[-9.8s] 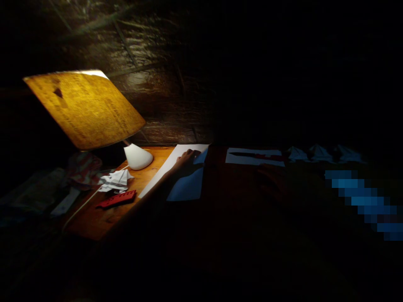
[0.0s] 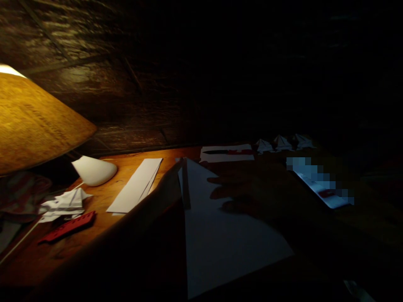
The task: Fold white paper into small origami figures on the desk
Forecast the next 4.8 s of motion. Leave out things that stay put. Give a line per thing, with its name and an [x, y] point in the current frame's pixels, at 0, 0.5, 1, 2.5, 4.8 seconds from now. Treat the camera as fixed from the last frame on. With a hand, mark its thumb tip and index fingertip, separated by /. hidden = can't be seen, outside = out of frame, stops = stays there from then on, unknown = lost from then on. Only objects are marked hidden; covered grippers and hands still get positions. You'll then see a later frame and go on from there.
white paper sheet: [224, 231] [221, 230] [223, 225] [221, 221] [241, 218]
right hand: [227, 209]/[214, 200] [226, 214]/[214, 209] [223, 212]/[206, 178] [228, 204]/[215, 174] unknown

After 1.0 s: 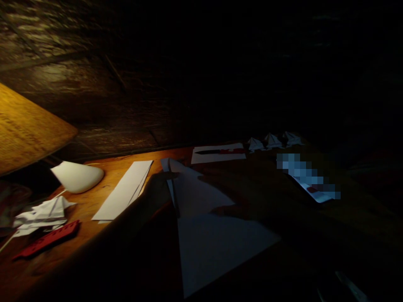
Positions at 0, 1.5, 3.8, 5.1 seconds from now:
white paper sheet: [214, 226] [214, 222] [234, 218] [238, 223]
right hand: [215, 213]/[197, 179] [220, 205]/[206, 175] unknown

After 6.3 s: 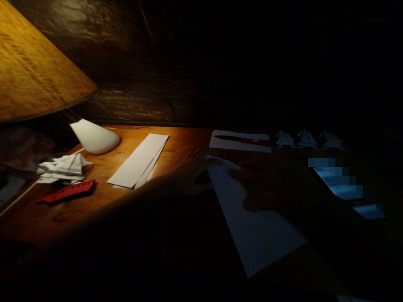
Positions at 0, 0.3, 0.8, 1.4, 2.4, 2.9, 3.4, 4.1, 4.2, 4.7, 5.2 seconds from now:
left hand: [214, 186]/[225, 165] [214, 186]/[224, 165] [214, 186]/[222, 166] [214, 187]/[223, 167] [219, 189]/[225, 170] [219, 186]/[222, 170] [219, 186]/[220, 168] [207, 170]/[208, 160] [208, 171]/[208, 160] [223, 185]/[218, 158] [226, 198]/[224, 161]

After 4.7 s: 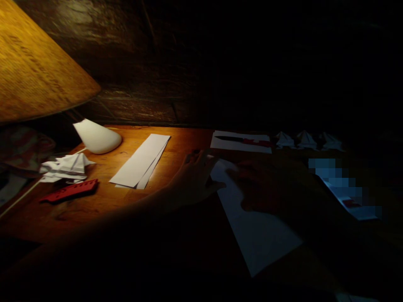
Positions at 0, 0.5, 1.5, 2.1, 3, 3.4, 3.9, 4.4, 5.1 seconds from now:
white paper sheet: [252, 217] [251, 217] [251, 207] [250, 207] [251, 206] [252, 207] [255, 208] stops
left hand: [224, 185]/[219, 158] [227, 197]/[225, 161] [230, 203]/[236, 170] [228, 201]/[236, 170] [225, 199]/[250, 204] [224, 198]/[250, 204] [236, 204]/[249, 204] [229, 205]/[246, 207] [239, 247]/[258, 207]

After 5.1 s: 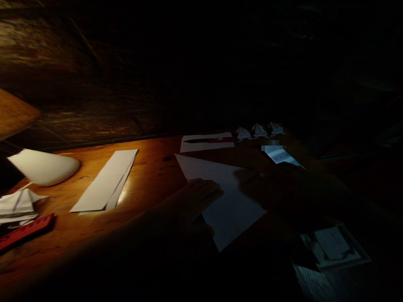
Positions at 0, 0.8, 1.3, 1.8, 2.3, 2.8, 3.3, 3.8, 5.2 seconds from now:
white paper sheet: [225, 198] [227, 197] [226, 196] [223, 199] [221, 198] [215, 197] [212, 184] [210, 193] [206, 173]
left hand: [216, 234]/[227, 195] [211, 236]/[228, 195] [211, 242]/[227, 196] [200, 217]/[221, 204] [195, 206]/[199, 208] [199, 196]/[200, 200] [192, 196]/[196, 194] [188, 201]/[197, 193] [189, 190]/[192, 184]
right hand: [269, 199]/[256, 170] [284, 192]/[263, 179] [282, 181]/[268, 176] [269, 201]/[262, 185] [263, 229]/[246, 198] [261, 245]/[243, 200] [253, 202]/[237, 184] [242, 187]/[234, 180] [246, 187]/[235, 175]

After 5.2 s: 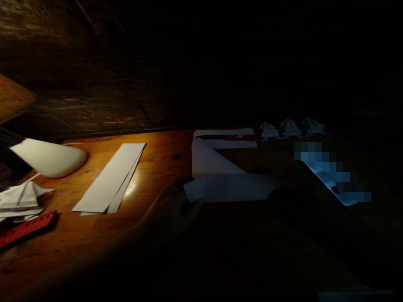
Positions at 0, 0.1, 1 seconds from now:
left hand: [201, 198]/[205, 191] [201, 196]/[204, 190] [199, 189]/[195, 198]
right hand: [271, 199]/[257, 182] [273, 198]/[262, 183] [269, 186]/[276, 192]

